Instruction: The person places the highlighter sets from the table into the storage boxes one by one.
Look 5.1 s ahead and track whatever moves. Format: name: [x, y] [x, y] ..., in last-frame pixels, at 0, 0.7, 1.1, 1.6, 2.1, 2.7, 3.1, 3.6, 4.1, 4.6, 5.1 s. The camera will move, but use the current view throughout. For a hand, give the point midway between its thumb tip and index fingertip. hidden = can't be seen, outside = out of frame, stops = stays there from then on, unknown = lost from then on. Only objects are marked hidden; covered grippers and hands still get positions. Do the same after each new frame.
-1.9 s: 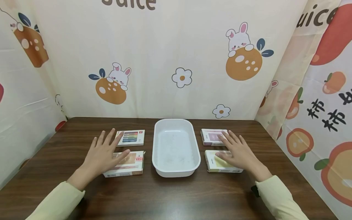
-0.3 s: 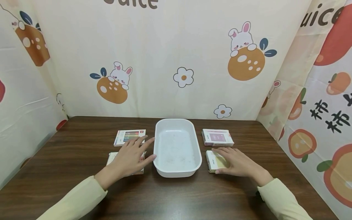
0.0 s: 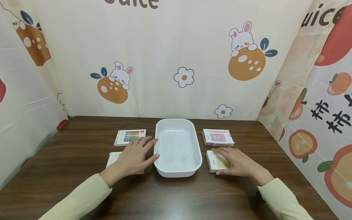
yellow highlighter box: [224, 161] [223, 161] [223, 159] [223, 153] [221, 146] [212, 137] [204, 134] [195, 132] [185, 130] [180, 131] [178, 135]
right hand: [215, 162] [215, 163] [215, 161] [214, 156] [211, 147] [203, 139] [195, 135] [184, 134] [174, 132] [168, 133] [167, 136]

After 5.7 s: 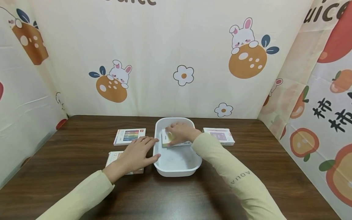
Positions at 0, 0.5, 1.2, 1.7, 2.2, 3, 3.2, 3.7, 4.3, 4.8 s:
right hand: [166, 139] [166, 139] [166, 138] [170, 136] [179, 131] [198, 127] [203, 129] [208, 134] [210, 136] [211, 137]

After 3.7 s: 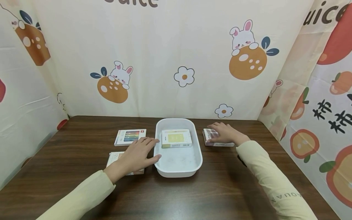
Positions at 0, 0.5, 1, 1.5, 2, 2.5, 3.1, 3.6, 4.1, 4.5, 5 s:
purple highlighter box: [218, 137] [218, 137] [218, 137] [218, 137] [216, 135] [216, 130] [213, 127] [204, 128] [194, 130] [185, 131] [180, 131]
right hand: [208, 134] [210, 137] [211, 138] [211, 138] [209, 136] [209, 131] [205, 127] [196, 130] [186, 132] [177, 133] [171, 133]

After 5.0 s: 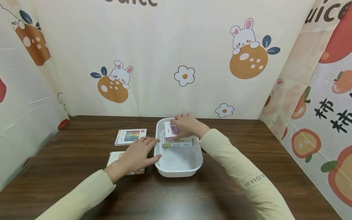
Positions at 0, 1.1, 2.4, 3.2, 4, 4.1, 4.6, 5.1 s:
right hand: [171, 132] [169, 135] [178, 132] [192, 138] [195, 147] stops

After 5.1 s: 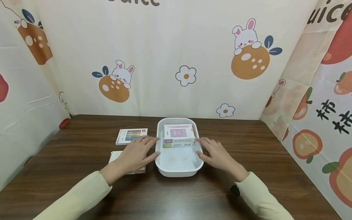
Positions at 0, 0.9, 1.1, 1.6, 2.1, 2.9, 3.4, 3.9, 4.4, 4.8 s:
orange highlighter box: [127, 163] [127, 163] [127, 163] [127, 163] [128, 162] [128, 158] [130, 152] [138, 147] [150, 147] [161, 146]
left hand: [159, 147] [139, 152] [138, 156] [137, 162] [136, 163] [137, 159] [139, 153] [148, 148] [160, 148] [172, 148]

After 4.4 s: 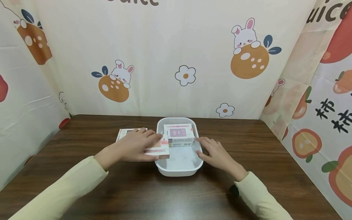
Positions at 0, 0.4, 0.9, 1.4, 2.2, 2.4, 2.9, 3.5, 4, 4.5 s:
orange highlighter box: [150, 147] [161, 146] [172, 145] [176, 146] [178, 153] stops
left hand: [160, 148] [171, 147] [182, 146] [185, 148] [188, 154] [187, 155] [188, 157] [188, 157] [187, 154] [179, 147]

